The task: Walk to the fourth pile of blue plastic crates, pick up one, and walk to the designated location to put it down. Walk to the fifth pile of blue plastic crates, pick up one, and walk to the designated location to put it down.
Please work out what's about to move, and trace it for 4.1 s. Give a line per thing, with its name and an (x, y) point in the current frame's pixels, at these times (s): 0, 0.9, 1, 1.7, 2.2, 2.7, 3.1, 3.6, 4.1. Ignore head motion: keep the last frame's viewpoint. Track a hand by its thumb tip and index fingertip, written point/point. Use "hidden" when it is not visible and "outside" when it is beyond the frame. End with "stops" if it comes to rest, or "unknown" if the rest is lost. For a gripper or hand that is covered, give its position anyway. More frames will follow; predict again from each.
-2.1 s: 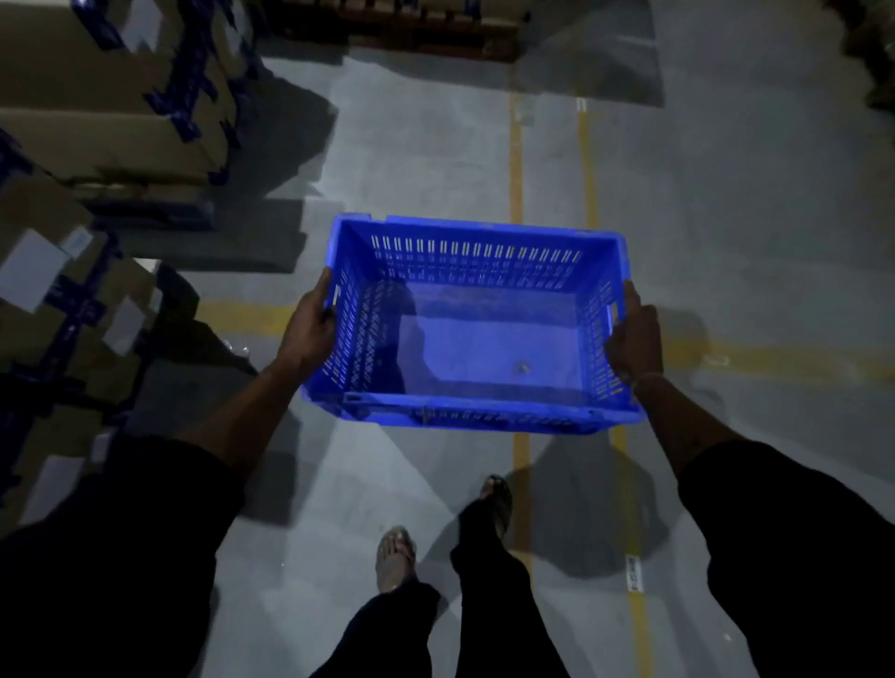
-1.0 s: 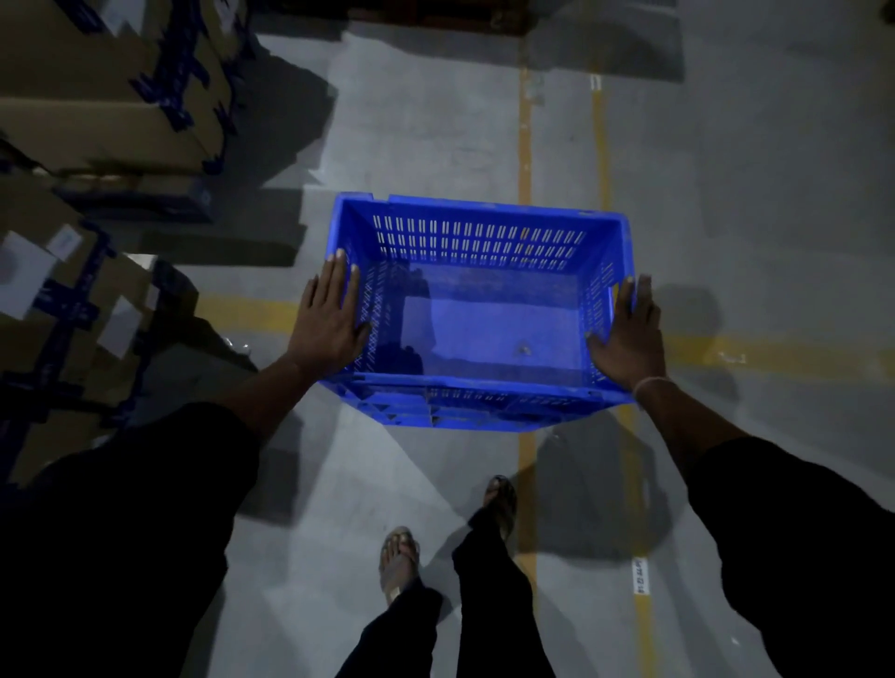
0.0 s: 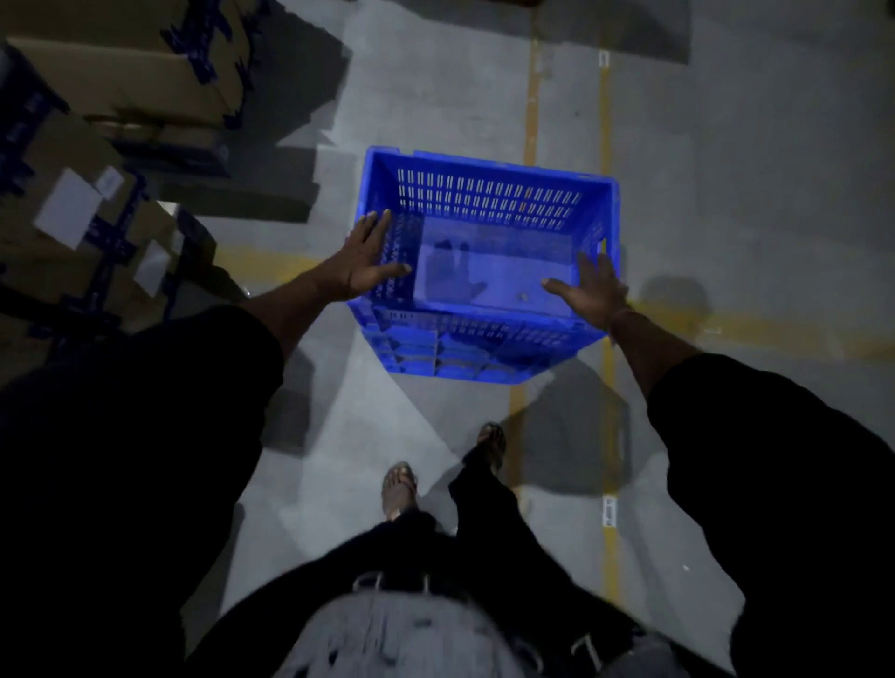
left hand: (411, 266)/(386, 213) (353, 400)/(269, 376) (353, 437)/(266, 421) outside outside outside outside unknown
right hand: (541, 282)/(582, 255) (407, 307)/(395, 245) (391, 331)/(373, 270) outside/(235, 625) outside outside outside unknown

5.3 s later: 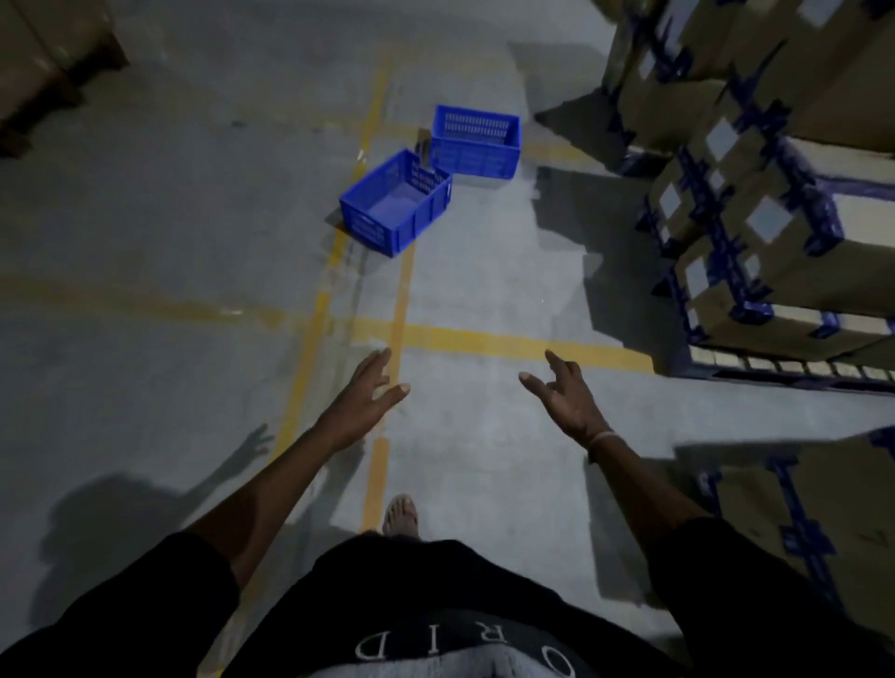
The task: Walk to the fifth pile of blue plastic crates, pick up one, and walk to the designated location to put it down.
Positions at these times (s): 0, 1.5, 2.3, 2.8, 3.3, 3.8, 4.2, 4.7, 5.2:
blue crate with lattice base: (475, 141) (475, 141) (475, 141) (475, 141) (475, 144) (482, 135) (496, 81) (521, 32) (564, 56)
left hand: (405, 384)/(388, 347) (454, 42)/(444, 37) (479, 12)/(470, 10) (467, 58)/(461, 53) (450, 115)/(440, 113) (447, 108)/(443, 100) (453, 45)/(456, 34) outside outside
right hand: (522, 371)/(546, 350) (519, 37)/(534, 46) (532, 13)/(542, 22) (515, 67)/(525, 73) (504, 125)/(514, 128) (519, 119)/(525, 113) (543, 65)/(547, 59) (576, 12)/(580, 15) (618, 42)/(627, 42)

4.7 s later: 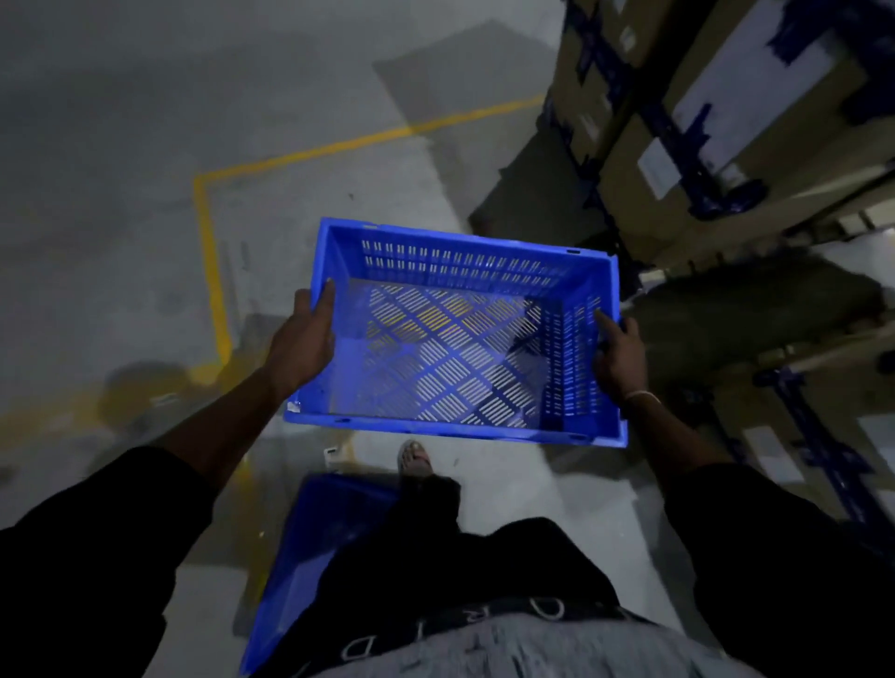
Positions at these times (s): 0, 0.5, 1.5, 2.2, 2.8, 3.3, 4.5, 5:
blue crate with lattice base: (461, 333) (593, 429) (778, 572) outside outside outside hidden hidden
left hand: (326, 335)/(326, 282) (465, 388)/(491, 339) (768, 428)/(831, 416) outside outside outside unknown
right hand: (601, 357)/(599, 321) (771, 523)/(779, 486) outside outside outside outside unknown

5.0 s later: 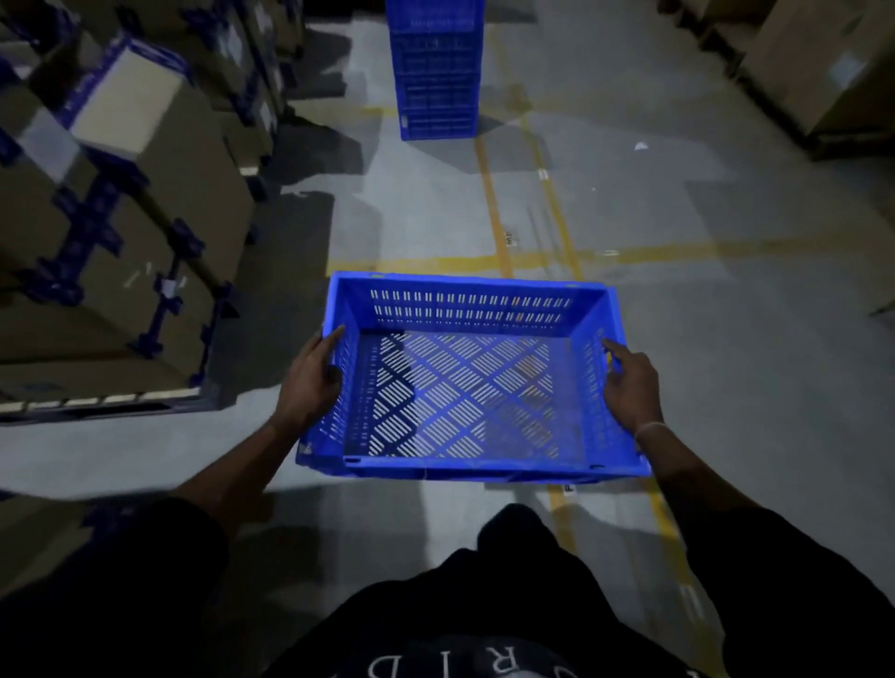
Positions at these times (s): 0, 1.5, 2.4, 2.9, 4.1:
blue crate with lattice base: (473, 379) (445, 50) outside outside outside
left hand: (336, 371)/(340, 328) (374, 19)/outside outside outside outside
right hand: (615, 374)/(608, 345) (517, 25)/(514, 13) outside outside outside

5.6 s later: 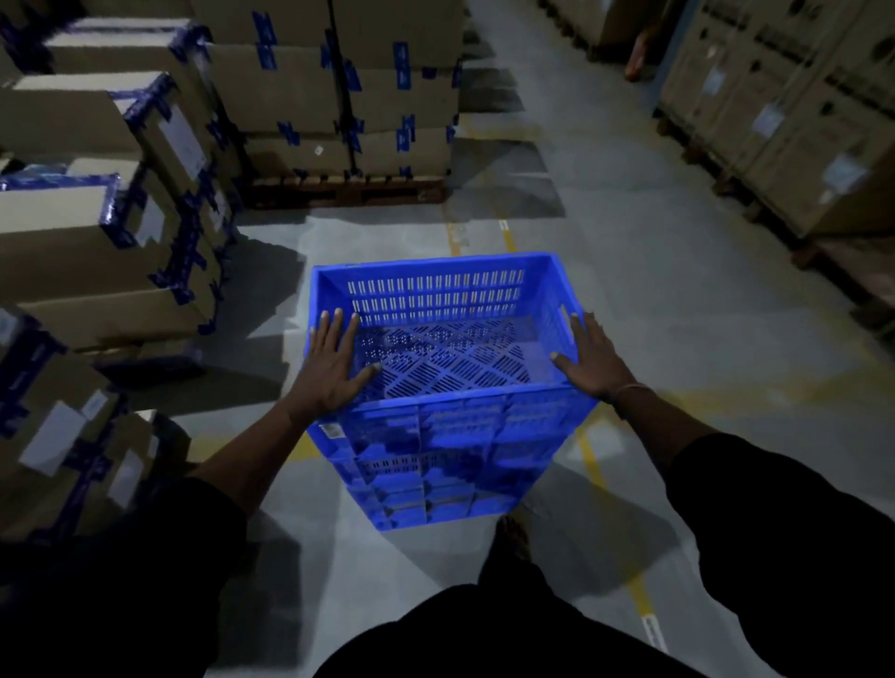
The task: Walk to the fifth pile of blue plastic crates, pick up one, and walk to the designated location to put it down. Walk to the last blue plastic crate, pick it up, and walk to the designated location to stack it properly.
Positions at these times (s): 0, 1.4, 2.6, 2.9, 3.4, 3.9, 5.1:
left hand: (379, 361)/(354, 314) outside unknown
right hand: (552, 358)/(574, 317) outside unknown

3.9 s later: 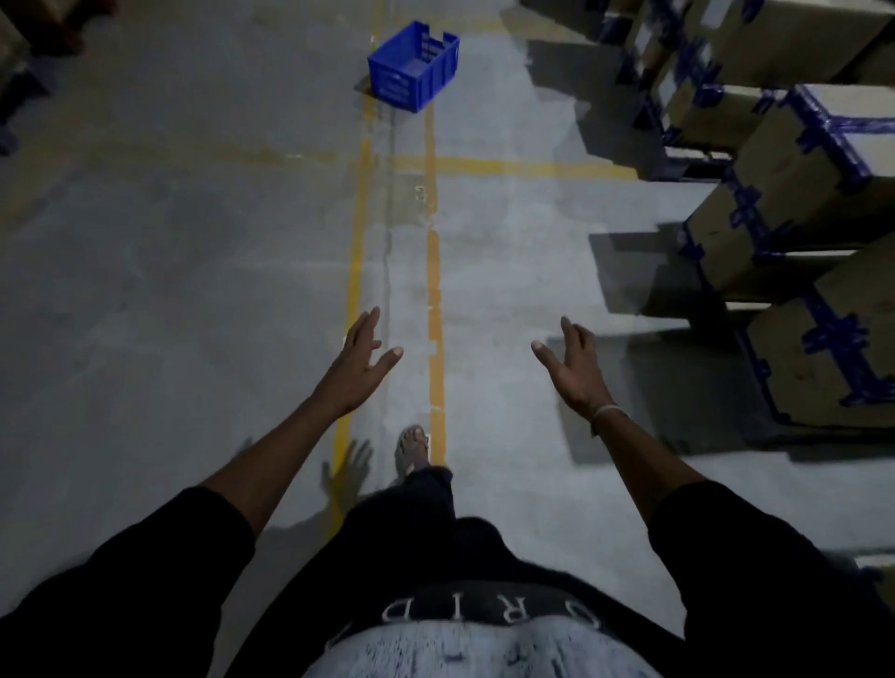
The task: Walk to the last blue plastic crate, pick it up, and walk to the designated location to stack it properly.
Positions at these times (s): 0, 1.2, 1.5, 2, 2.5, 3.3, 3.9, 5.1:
blue crate with notched rim: (413, 66) (413, 66) (413, 66) (413, 66) (413, 66) (413, 66) (413, 66) outside
left hand: (399, 348)/(377, 308) (483, 22)/(465, 6) outside outside outside outside (408, 30)/(391, 46) outside
right hand: (536, 343)/(563, 321) (564, 10)/(579, 15) outside outside outside outside (436, 17)/(431, 18) outside

